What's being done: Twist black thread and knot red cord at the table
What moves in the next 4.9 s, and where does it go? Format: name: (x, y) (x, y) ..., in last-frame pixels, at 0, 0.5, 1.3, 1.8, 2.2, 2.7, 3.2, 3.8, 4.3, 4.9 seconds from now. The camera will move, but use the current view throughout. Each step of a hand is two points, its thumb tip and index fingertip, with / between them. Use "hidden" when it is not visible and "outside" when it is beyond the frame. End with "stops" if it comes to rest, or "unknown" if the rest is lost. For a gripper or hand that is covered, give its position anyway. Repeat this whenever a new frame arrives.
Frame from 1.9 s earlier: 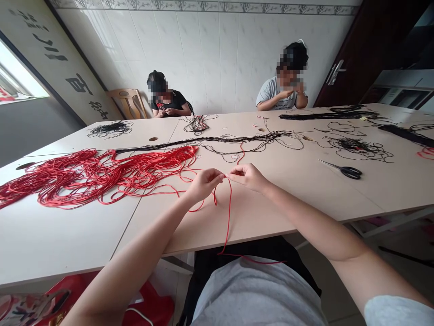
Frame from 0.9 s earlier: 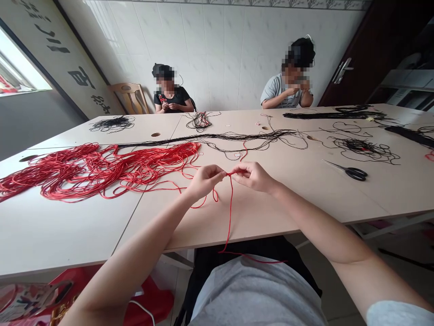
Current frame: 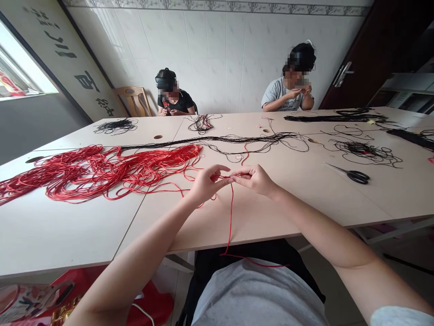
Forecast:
red cord being knotted: (230, 177) (230, 179) (227, 175) (229, 177) (229, 178) (232, 178) (231, 179) (233, 182) (223, 173) (219, 172)
left hand: (233, 180)/(229, 174) (229, 182)/(230, 182) (227, 174)/(223, 182) (231, 176)/(223, 185) (227, 172)/(231, 183) (232, 180)/(228, 185) (233, 180)/(228, 187) (232, 185)/(228, 190) (225, 174)/(221, 182) (218, 171)/(214, 177)
right hand: (233, 179)/(229, 179) (231, 179)/(235, 182) (229, 186)/(241, 192) (233, 174)/(230, 173) (233, 178)/(231, 179) (234, 180)/(230, 180) (233, 182)/(230, 182) (240, 175)/(251, 172) (239, 168)/(240, 166) (231, 187)/(238, 203)

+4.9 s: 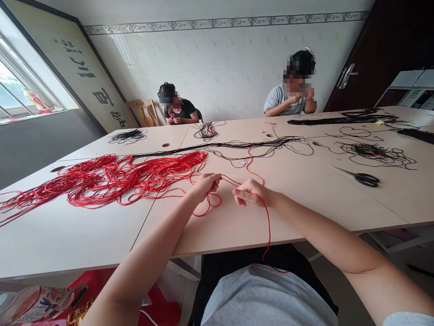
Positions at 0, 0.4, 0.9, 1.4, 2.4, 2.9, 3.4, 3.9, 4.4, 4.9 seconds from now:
red cord being knotted: (224, 177) (229, 178) (228, 178) (229, 179) (235, 181) (234, 182) (231, 181) (232, 186) (233, 183) (232, 179)
left hand: (222, 176)/(219, 182) (228, 178)/(227, 184) (228, 179)/(225, 184) (227, 181)/(223, 186) (234, 180)/(230, 188) (234, 180)/(233, 187) (228, 183)/(229, 188) (230, 186)/(230, 192) (229, 183)/(229, 188) (229, 180)/(229, 184)
right hand: (236, 191)/(243, 207) (239, 172)/(240, 173) (258, 154)/(251, 165) (250, 157)/(244, 158) (248, 158)/(244, 159) (249, 160)/(245, 161) (288, 179)/(278, 169) (232, 187)/(232, 191) (234, 184)/(235, 187) (234, 177)/(235, 183)

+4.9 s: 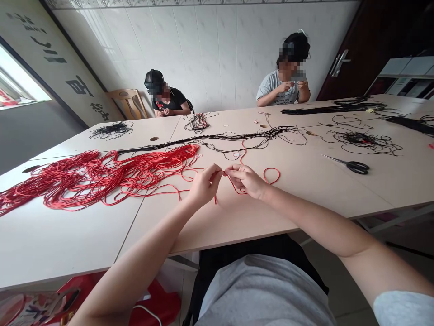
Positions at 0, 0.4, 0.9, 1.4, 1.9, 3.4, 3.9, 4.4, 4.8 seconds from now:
red cord being knotted: (224, 173) (229, 175) (222, 173) (225, 178) (229, 179) (209, 166) (225, 182) (221, 179) (226, 176)
left hand: (221, 174)/(222, 178) (226, 176)/(227, 182) (221, 170)/(217, 181) (226, 174)/(220, 185) (230, 179)/(228, 190) (209, 165)/(205, 174) (228, 178)/(223, 188) (219, 170)/(224, 173) (224, 175)/(224, 181)
right hand: (227, 171)/(228, 177) (229, 169)/(239, 178) (241, 163)/(255, 175) (284, 130)/(263, 120) (241, 155)/(240, 163) (287, 141)/(288, 153) (223, 171)/(218, 177) (226, 183)/(221, 184) (227, 175)/(228, 182)

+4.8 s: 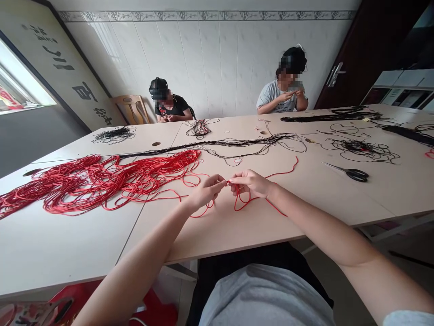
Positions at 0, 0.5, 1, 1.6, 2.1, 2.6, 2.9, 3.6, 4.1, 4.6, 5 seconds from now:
red cord being knotted: (228, 183) (232, 180) (233, 184) (232, 190) (227, 182) (223, 180) (216, 174) (231, 187) stops
left hand: (227, 182)/(226, 188) (227, 181)/(226, 187) (231, 186)/(232, 188) (231, 191)/(230, 195) (223, 183)/(225, 188) (218, 181)/(216, 187) (212, 175)/(209, 181) (228, 187)/(229, 189) (231, 190)/(231, 192) (228, 189)/(227, 194) (227, 188)/(226, 192)
right hand: (230, 182)/(230, 188) (237, 179)/(239, 187) (237, 183)/(237, 189) (232, 192)/(236, 196) (236, 194)/(240, 192) (245, 166)/(247, 168) (233, 183)/(234, 188) (235, 187)/(237, 191) (236, 190)/(237, 192) (234, 187)/(240, 188) (245, 194)/(247, 193)

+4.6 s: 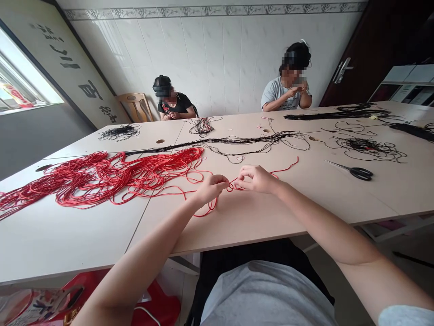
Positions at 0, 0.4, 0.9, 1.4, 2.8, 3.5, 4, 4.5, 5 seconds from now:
left hand: (230, 185)/(230, 190) (229, 184)/(228, 188) (229, 187)/(224, 192) (228, 187)/(222, 192) (228, 187)/(224, 192) (229, 187)/(221, 191) (228, 186)/(218, 189) stops
right hand: (236, 184)/(241, 185) (246, 190)/(249, 189) (309, 130)/(300, 142) (298, 142)/(291, 149) (297, 160)/(302, 159) unknown

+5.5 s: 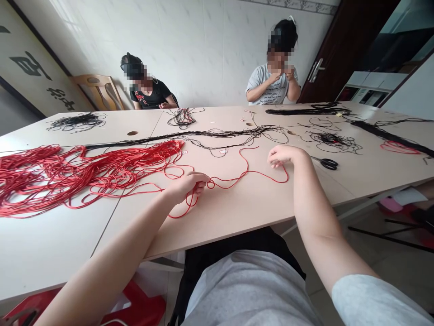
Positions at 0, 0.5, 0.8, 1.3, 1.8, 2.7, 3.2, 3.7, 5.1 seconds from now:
red cord being knotted: (211, 183) (209, 180) (208, 181) (208, 181) (207, 179) (212, 180) (209, 177) (205, 173) (206, 178)
left hand: (208, 181)/(202, 184) (207, 178)/(199, 182) (205, 178)/(199, 182) (206, 178)/(200, 182) (203, 177)/(200, 179) (209, 178)/(212, 179) (206, 178)/(206, 177) (202, 175)/(200, 174) (206, 172)/(204, 175)
right hand: (273, 162)/(271, 162) (292, 193)/(293, 189) (247, 190)/(242, 189) (247, 194)/(248, 196) (224, 199)/(224, 200) (209, 188)/(210, 185) (224, 183)/(231, 192) (227, 179)/(230, 182) (214, 176)/(216, 178)

